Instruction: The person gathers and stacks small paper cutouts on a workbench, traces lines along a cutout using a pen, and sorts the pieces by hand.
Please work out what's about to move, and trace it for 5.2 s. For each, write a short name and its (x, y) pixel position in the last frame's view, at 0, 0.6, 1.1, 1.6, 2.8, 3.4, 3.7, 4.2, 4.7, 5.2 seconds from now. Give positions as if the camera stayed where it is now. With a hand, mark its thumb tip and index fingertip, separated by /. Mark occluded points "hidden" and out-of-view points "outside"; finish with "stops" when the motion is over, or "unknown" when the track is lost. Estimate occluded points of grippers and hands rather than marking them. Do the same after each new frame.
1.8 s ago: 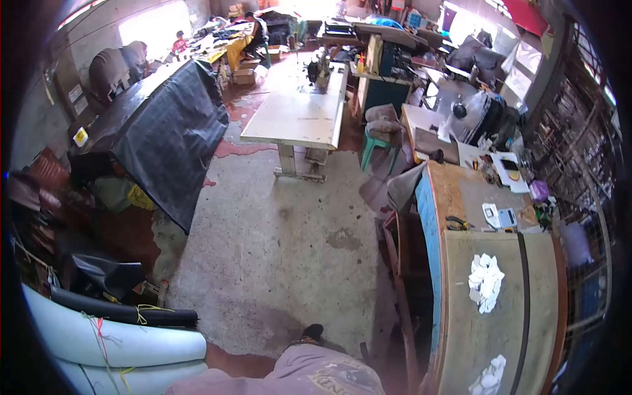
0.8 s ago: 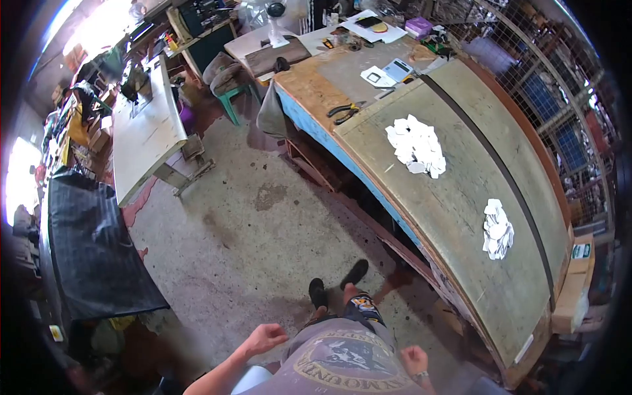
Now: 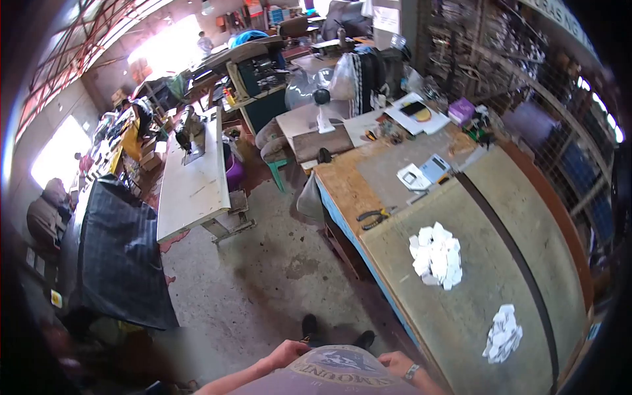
left hand: (310, 358)/(311, 353) (285, 294)/(289, 293) (253, 287)/(256, 286) (309, 240)/(309, 242) outside (491, 346)/(512, 315) (493, 349)/(513, 316) (494, 344)/(516, 313) (490, 352)/(518, 328) (494, 357)/(520, 333)
right hand: (377, 370)/(373, 363) (327, 318)/(330, 314) (329, 308)/(333, 305) (369, 299)/(368, 307) outside outside (496, 392)/(502, 389) (518, 346)/(528, 339) (511, 341)/(522, 332) (517, 344)/(522, 337)

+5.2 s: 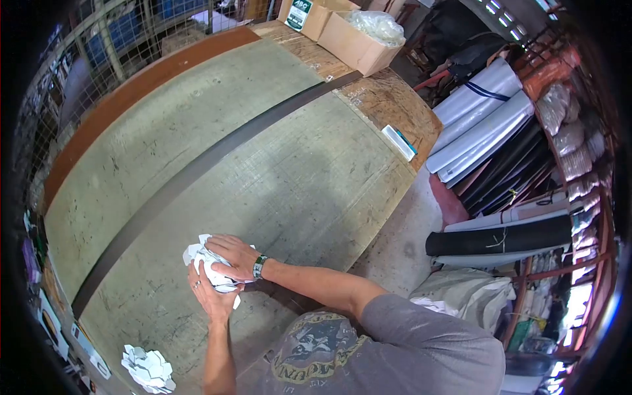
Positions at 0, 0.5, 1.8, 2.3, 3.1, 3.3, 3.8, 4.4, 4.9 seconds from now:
pile of white paper cutouts: (212, 264) (236, 236) (330, 114) stops
small bunch of white paper cutouts: hidden hidden (289, 219) (289, 219) (289, 219) (289, 219) (292, 221) (302, 224) (336, 202)
left hand: (239, 286)/(200, 261) (263, 243)/(227, 229) (346, 131)/(326, 99) (240, 246)/(212, 249) (256, 279)/(245, 278) (268, 268)/(259, 267) (280, 232)/(269, 223) (306, 233)/(295, 219) (339, 210)/(330, 209)
right hand: (215, 268)/(209, 245) (236, 230)/(231, 213) (340, 105)/(337, 95) (340, 108)/(337, 100) (330, 182)/(330, 164) (330, 181)/(335, 168) (301, 218)/(297, 208) (305, 219)/(301, 209) (340, 197)/(335, 189)

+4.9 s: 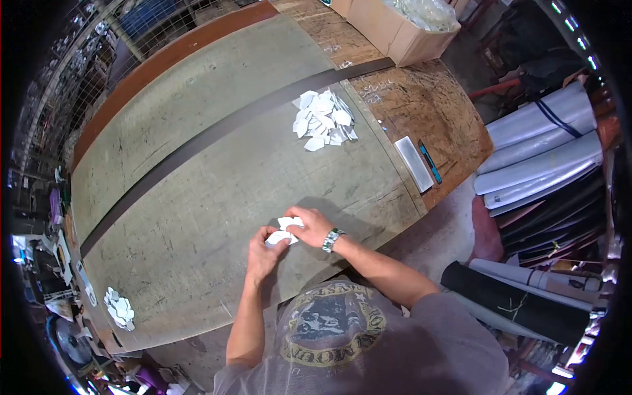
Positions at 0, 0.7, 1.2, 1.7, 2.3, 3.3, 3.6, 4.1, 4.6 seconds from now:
pile of white paper cutouts: (323, 119) (319, 116) (325, 118) (337, 119) stops
left hand: (287, 240)/(278, 235) (318, 136)/(293, 117) (336, 135)/(305, 110) (336, 111)/(315, 96) (325, 156)/(317, 144) (310, 154)/(303, 142) (311, 155)/(307, 147) (296, 210)/(277, 197) (294, 211)/(275, 199)
right hand: (289, 227)/(288, 215) (343, 95)/(343, 87) (343, 79)/(331, 82) (336, 78)/(324, 87) (363, 83)/(345, 85) (379, 148)/(382, 136) (368, 143)/(372, 130) (379, 146)/(384, 132) (336, 231)/(333, 206)

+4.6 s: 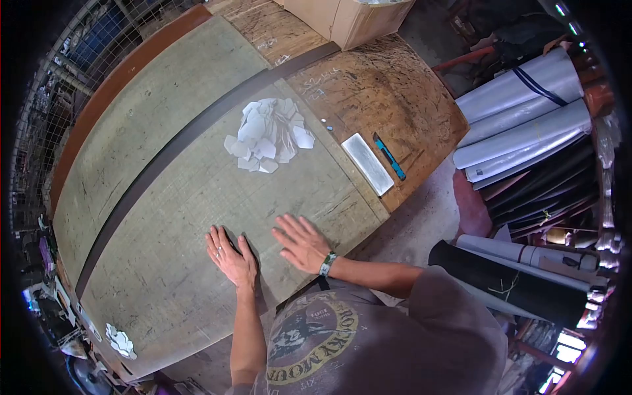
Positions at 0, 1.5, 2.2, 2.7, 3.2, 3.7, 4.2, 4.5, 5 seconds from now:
pile of white paper cutouts: (269, 133) (258, 128) (248, 118) (244, 115) (311, 71) (410, 46) (395, 42) (392, 52) (387, 57)
left hand: (239, 238)/(219, 229) (264, 133)/(245, 124) (252, 128)/(244, 120) (252, 124)/(246, 115) (326, 85)/(315, 77) (421, 53)/(412, 45) (406, 44)/(396, 35) (398, 47)/(382, 38) (376, 41)/(364, 41)
right hand: (284, 254)/(277, 229) (267, 126)/(267, 107) (251, 115)/(251, 100) (253, 113)/(251, 96) (341, 66)/(329, 53) (428, 45)/(418, 37) (409, 39)/(401, 39) (401, 38)/(393, 37) (394, 36)/(388, 36)

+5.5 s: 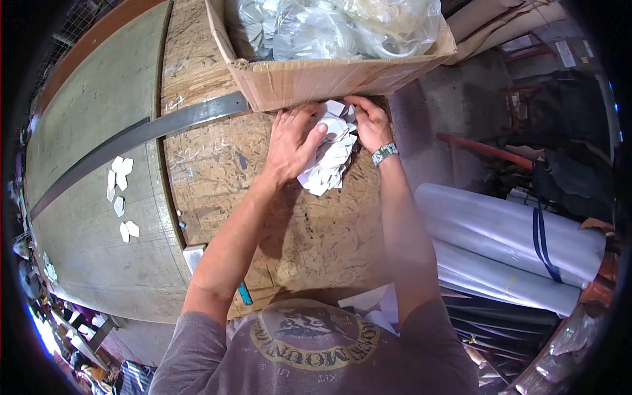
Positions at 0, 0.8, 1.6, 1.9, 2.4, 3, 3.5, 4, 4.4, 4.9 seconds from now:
handful of white paper cutouts: (118, 205) (118, 205) (119, 207) (125, 201) (115, 185) (108, 194) (106, 182) (98, 203) (105, 214) (108, 248)
handful of white paper cutouts: (129, 230) (129, 230) (132, 230) (145, 225) (134, 169) (132, 172) (123, 169) (128, 162) (128, 179) (117, 168)
left hand: (323, 127)/(317, 109) (269, 206)/(249, 181) (115, 226)/(109, 218) (119, 216)/(111, 208) (109, 200)/(101, 189) (103, 210)/(96, 197) (100, 193)/(94, 186) (88, 205)/(92, 205) (93, 215)/(97, 210) (100, 240)/(102, 240)
right hand: (356, 109)/(345, 99) (318, 234)/(321, 219) (127, 243)/(123, 229) (135, 232)/(134, 224) (125, 179)/(126, 162) (122, 187)/(126, 172) (113, 184)/(117, 173) (115, 174)/(122, 163) (110, 185)/(119, 176) (114, 180)/(115, 165)

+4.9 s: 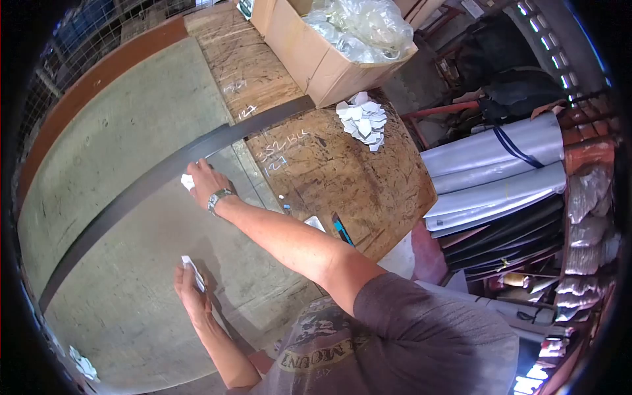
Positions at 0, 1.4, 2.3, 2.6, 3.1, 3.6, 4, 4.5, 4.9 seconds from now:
handful of white paper cutouts: (194, 274) (367, 135) hidden hidden hidden hidden hidden hidden hidden
handful of white paper cutouts: (188, 182) (408, 125) hidden hidden hidden hidden hidden hidden hidden
left hand: (186, 261)/(189, 261) (375, 145)/(362, 132) (327, 140)/(322, 130) (269, 262)/(252, 262) (270, 284)/(252, 286) stops
right hand: (194, 189)/(195, 172) (405, 123)/(404, 113) (410, 125)/(406, 121) (406, 165)/(404, 152) (432, 175)/(440, 167) (356, 254)/(352, 236) (351, 219)/(348, 198) (411, 156)/(415, 143) (380, 177)/(378, 156)

